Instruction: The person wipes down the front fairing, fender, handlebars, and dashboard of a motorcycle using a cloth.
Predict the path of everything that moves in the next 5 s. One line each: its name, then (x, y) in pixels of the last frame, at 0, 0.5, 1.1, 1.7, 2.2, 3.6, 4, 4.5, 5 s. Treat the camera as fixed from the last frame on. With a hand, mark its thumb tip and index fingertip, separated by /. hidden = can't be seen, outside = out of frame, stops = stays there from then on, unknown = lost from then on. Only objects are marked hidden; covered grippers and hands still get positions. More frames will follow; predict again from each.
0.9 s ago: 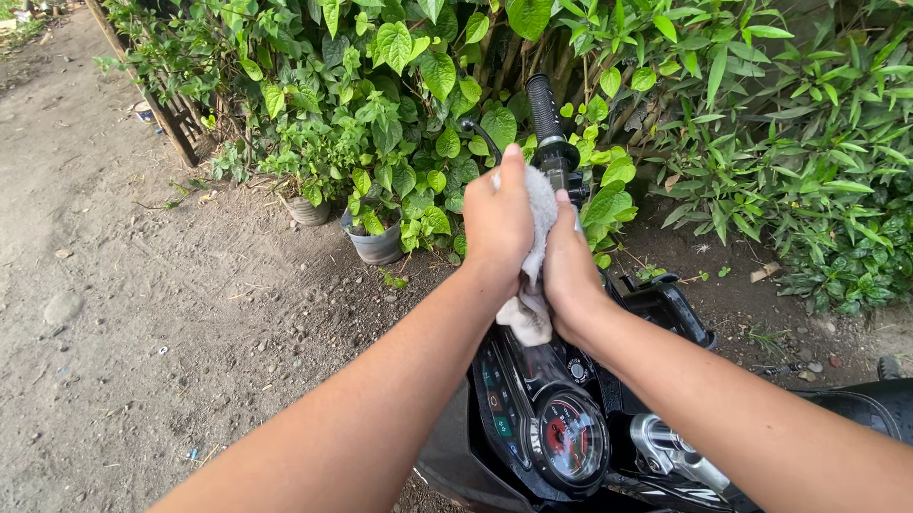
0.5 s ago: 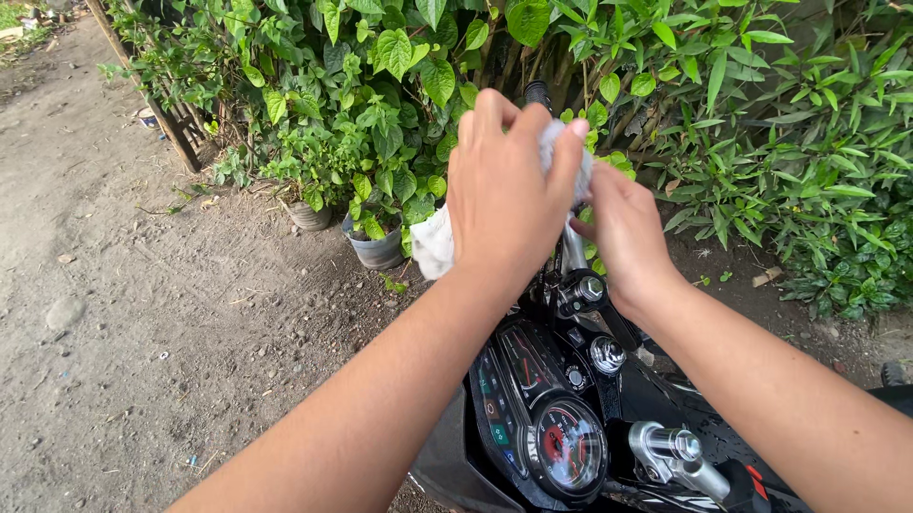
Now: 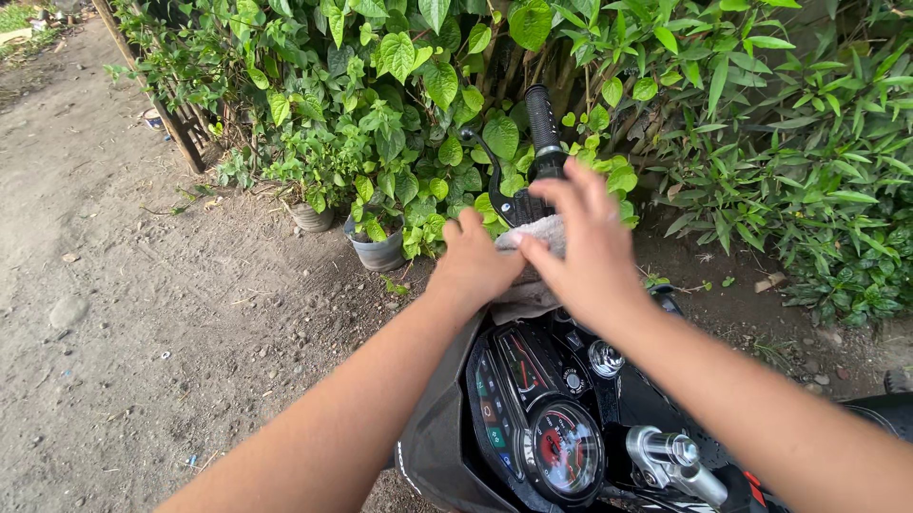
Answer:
light gray cleaning cloth: (531, 264) (574, 228) (552, 178) (610, 162) (523, 212) (572, 189) (538, 163) (619, 232) (558, 149)
left hand: (536, 247)/(473, 214) (579, 192)/(533, 168) (529, 261)/(509, 203) (435, 238)/(434, 232) (455, 268)/(439, 263) (480, 302)/(471, 292) stops
right hand: (536, 227)/(553, 187) (602, 202)/(625, 193) (537, 176)/(573, 136) (614, 141)/(602, 114) (526, 167)/(557, 138) (599, 166)/(605, 166) (542, 179)/(553, 161) (635, 203)/(615, 214) (536, 126)/(540, 104)

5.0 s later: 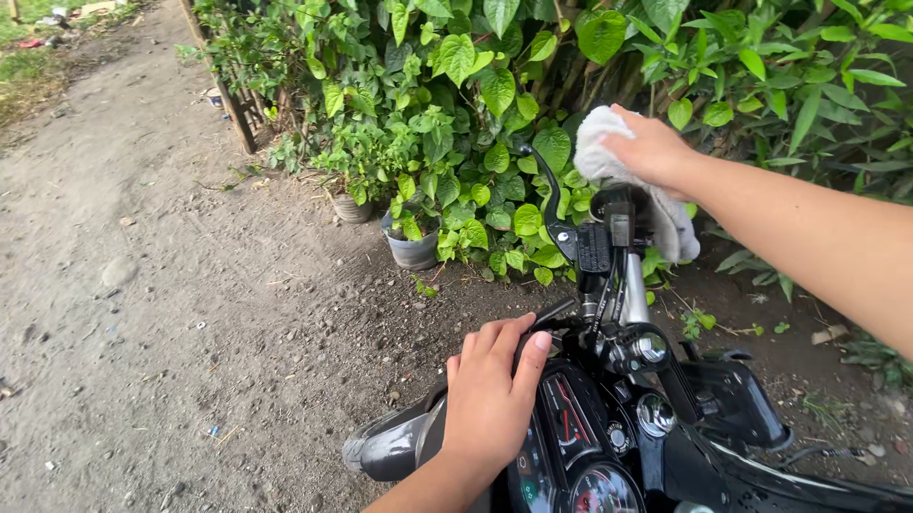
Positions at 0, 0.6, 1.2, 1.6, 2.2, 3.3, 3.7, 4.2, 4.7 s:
light gray cleaning cloth: (631, 171) (610, 143) (664, 202) (627, 175) (671, 314) (603, 354) (596, 346) (589, 362) (592, 356)
left hand: (542, 341)/(530, 321) (549, 334)/(542, 315) (555, 336)/(546, 316) (559, 337)/(548, 315) (549, 342)/(539, 322) (511, 307)/(518, 296) (560, 286)/(549, 264) (551, 373)/(561, 297) (567, 448)/(563, 344)
right hand: (611, 144)/(616, 118) (590, 140)/(589, 114) (637, 154)/(634, 177) (633, 160)/(637, 166) (663, 301)/(678, 277) (586, 406)/(602, 336) (630, 326)/(607, 314) (575, 398)/(575, 355) (633, 352)/(633, 343)

